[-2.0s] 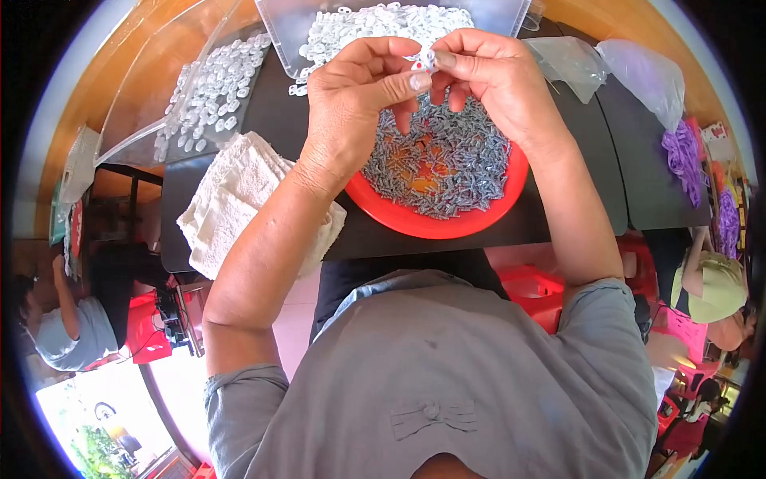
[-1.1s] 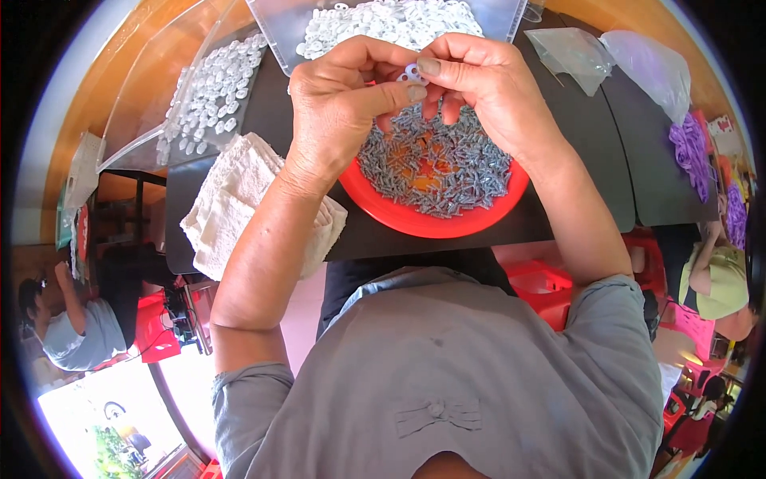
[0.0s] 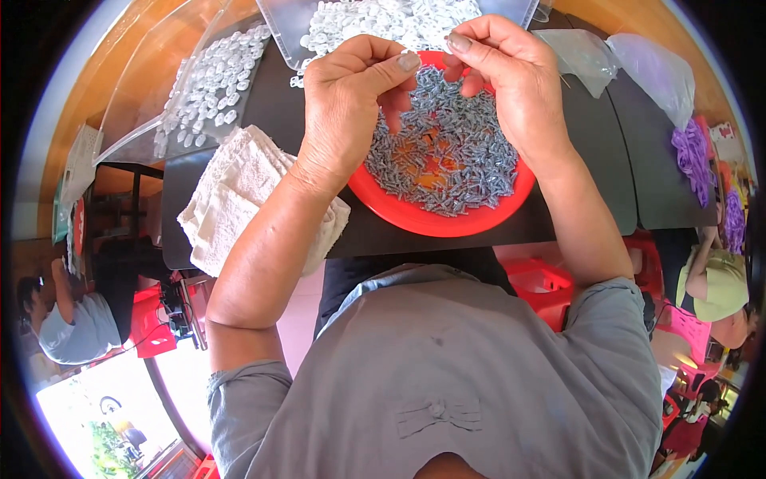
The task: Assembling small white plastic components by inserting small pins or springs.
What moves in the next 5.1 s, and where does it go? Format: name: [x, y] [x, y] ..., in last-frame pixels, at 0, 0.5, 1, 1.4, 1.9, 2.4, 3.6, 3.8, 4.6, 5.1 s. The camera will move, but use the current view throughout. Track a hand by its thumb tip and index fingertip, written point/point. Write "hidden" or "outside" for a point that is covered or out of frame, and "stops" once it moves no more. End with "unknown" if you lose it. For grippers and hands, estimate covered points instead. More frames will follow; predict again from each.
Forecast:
small white two-hole plastic piece: [407, 53] [423, 87] [414, 119] [414, 119] [414, 119] hidden hidden [415, 74] [417, 69] [415, 67]
small white two-hole plastic piece: [450, 43] [443, 50] [427, 58] [430, 55] [445, 48] hidden [465, 115] stops
left hand: [412, 54]/[411, 66] [426, 93]/[422, 91] [416, 66]/[423, 68] [413, 68]/[421, 73] [417, 96]/[422, 93] [416, 123]/[411, 112] [410, 72]/[416, 75] [413, 75]/[418, 78] [417, 71]/[418, 70] [418, 70]/[420, 68]
right hand: [456, 39]/[446, 42] [456, 43]/[442, 46] [444, 52]/[429, 54] [446, 50]/[430, 52] [459, 44]/[444, 44] [466, 98]/[457, 94] [450, 95]/[442, 95] [445, 85]/[435, 84] [439, 66]/[425, 56] [444, 65]/[433, 57]

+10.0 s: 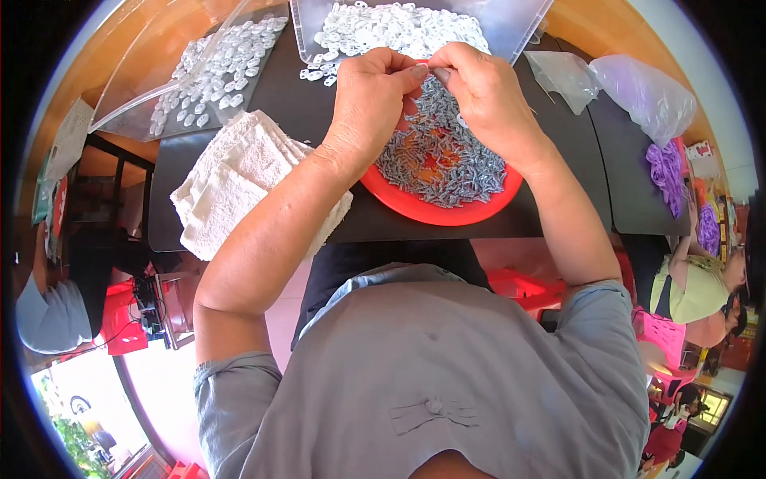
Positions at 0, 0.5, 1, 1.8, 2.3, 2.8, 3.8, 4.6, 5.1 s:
small white two-hole plastic piece: [423, 67] [418, 74] [416, 65] hidden hidden [407, 66] hidden hidden hidden
small white two-hole plastic piece: [462, 121] [462, 121] [462, 121] [462, 121] [462, 121] [460, 122] [391, 93] [442, 48] [436, 47]
left hand: [424, 70]/[422, 79] [420, 79]/[417, 88] [417, 70]/[415, 78] [419, 78]/[414, 88] [413, 71]/[412, 80] [411, 68]/[407, 77] [383, 47]/[396, 50] [408, 55]/[412, 61] [409, 56]/[413, 62]
right hand: [450, 72]/[439, 63] [444, 78]/[435, 71] [442, 71]/[432, 56] [437, 79]/[431, 69] [469, 67]/[464, 63] [464, 117]/[466, 107] [399, 100]/[389, 85] [443, 46]/[428, 40] [441, 48]/[428, 41]

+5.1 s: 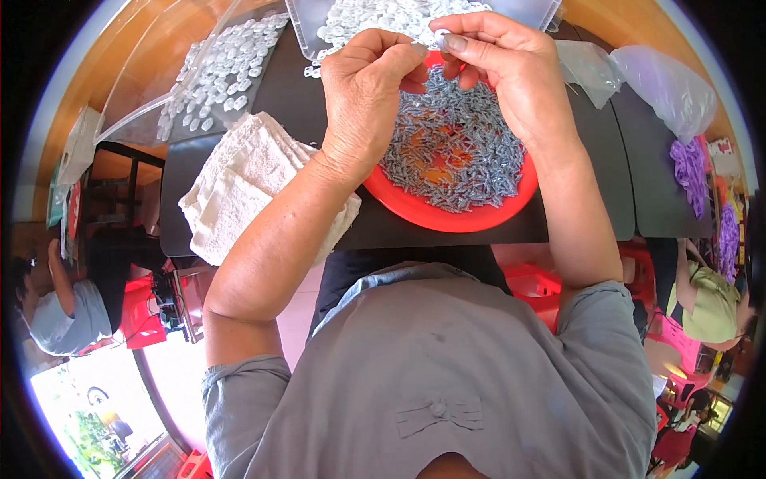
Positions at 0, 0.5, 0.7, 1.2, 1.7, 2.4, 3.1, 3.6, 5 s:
small white two-hole plastic piece: hidden [420, 44] [426, 44] [436, 58] [428, 52] [425, 46] [424, 98] [411, 95] [411, 106]
small white two-hole plastic piece: [442, 38] [431, 42] [437, 35] [446, 45] [444, 44] [457, 45] [454, 69] [461, 80] [448, 76]
left hand: [414, 49]/[420, 55] [418, 53]/[421, 59] [427, 49]/[427, 54] [447, 67]/[439, 38] [437, 59]/[431, 45] [427, 52]/[425, 43] [433, 64]/[444, 74] [440, 70]/[440, 80] [445, 73]/[450, 82]
right hand: [450, 39]/[435, 32] [446, 45]/[427, 32] [454, 37]/[435, 35] [460, 40]/[447, 56] [452, 44]/[445, 61] [467, 45]/[450, 46] [461, 63]/[452, 61] [533, 68]/[531, 63] [473, 90]/[472, 79]

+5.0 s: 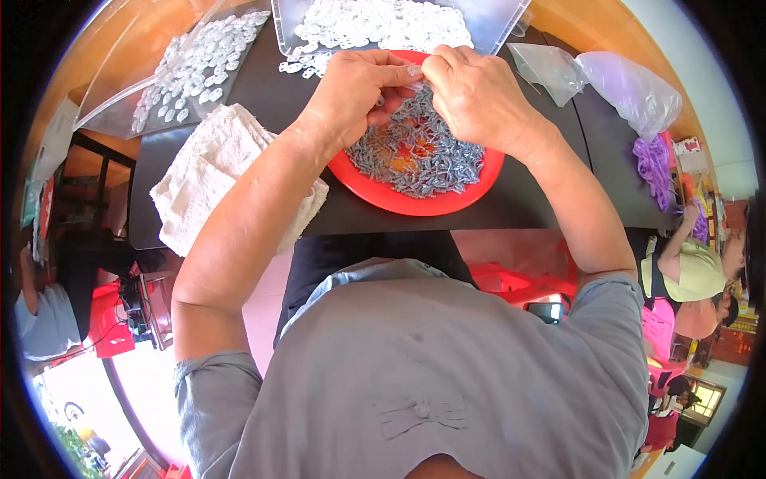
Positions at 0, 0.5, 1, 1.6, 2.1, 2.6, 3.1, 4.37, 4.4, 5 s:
small white two-hole plastic piece: [379, 101] [374, 89] [365, 82] [370, 83] [373, 81] [365, 79] [357, 76] [363, 83] [363, 84] [369, 89]
small white two-hole plastic piece: [416, 72] [404, 57] [400, 53] [404, 53] [414, 52] [409, 57] [396, 54] [407, 61] stops
wooden toothpick: hidden [406, 68] [418, 62] [416, 56] [428, 55] [422, 57] [422, 67] [426, 63] [424, 65] [431, 66]
left hand: [413, 70]/[417, 79] [403, 58]/[403, 63] [388, 49]/[397, 49] [391, 47]/[400, 53] [398, 53]/[403, 57] [405, 51]/[409, 40] [391, 49]/[389, 42] [389, 56]/[391, 52] stops
right hand: [439, 87]/[438, 76] [424, 62]/[421, 54] [439, 61]/[440, 54] [436, 54]/[437, 50] [454, 53]/[461, 53] [437, 60]/[436, 61] [438, 65]/[438, 59] [441, 61]/[444, 59] [440, 62]/[444, 61] [447, 58]/[453, 59]

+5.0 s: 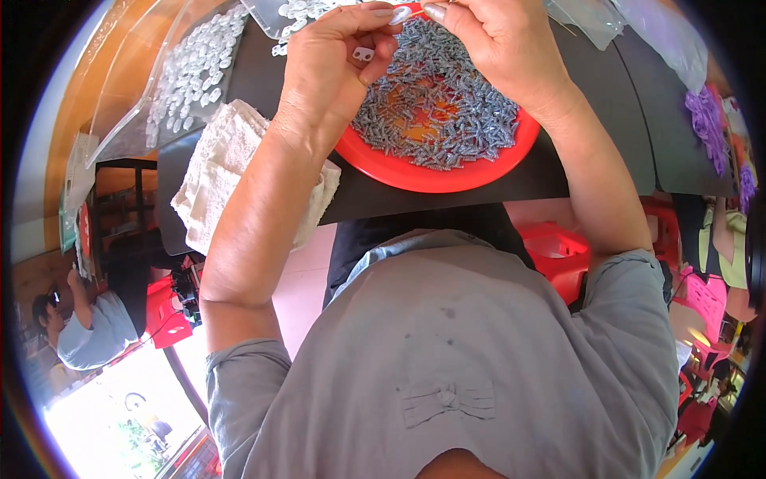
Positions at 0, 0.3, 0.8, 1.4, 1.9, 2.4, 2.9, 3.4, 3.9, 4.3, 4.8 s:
small white two-hole plastic piece: [364, 54] [364, 52] [356, 49] [347, 46] [352, 48] [352, 49] [350, 50] [350, 48] [367, 55] [354, 54] hidden
small white two-hole plastic piece: [401, 14] [401, 13] [403, 18] [392, 11] [395, 13] [398, 20] [393, 19] [386, 14] [413, 25] [394, 20] [276, 85]
wooden toothpick: [416, 13] [416, 12] [415, 12] [414, 12] [411, 14] [409, 19] [406, 34] [444, 31] [491, 61] [501, 58] [502, 57]
left hand: [377, 13]/[385, 13] [380, 10]/[387, 10] [383, 5]/outside [368, 7]/[370, 3] [372, 12]/[372, 6] [380, 14]/[378, 11] [372, 13]/[374, 7] [363, 10]/[374, 5] [394, 22]/[404, 16] [378, 19]/[384, 12] [258, 83]/[270, 79]
right hand: [434, 0]/outside [437, 1]/[440, 0] [434, 15]/[434, 17] [440, 2]/[451, 3] [435, 6]/[444, 4] [428, 12]/[437, 9] [431, 25]/[431, 19] [468, 24]/[471, 23] [511, 51]/[510, 44] [499, 28]/[506, 28] [532, 38]/[538, 38]

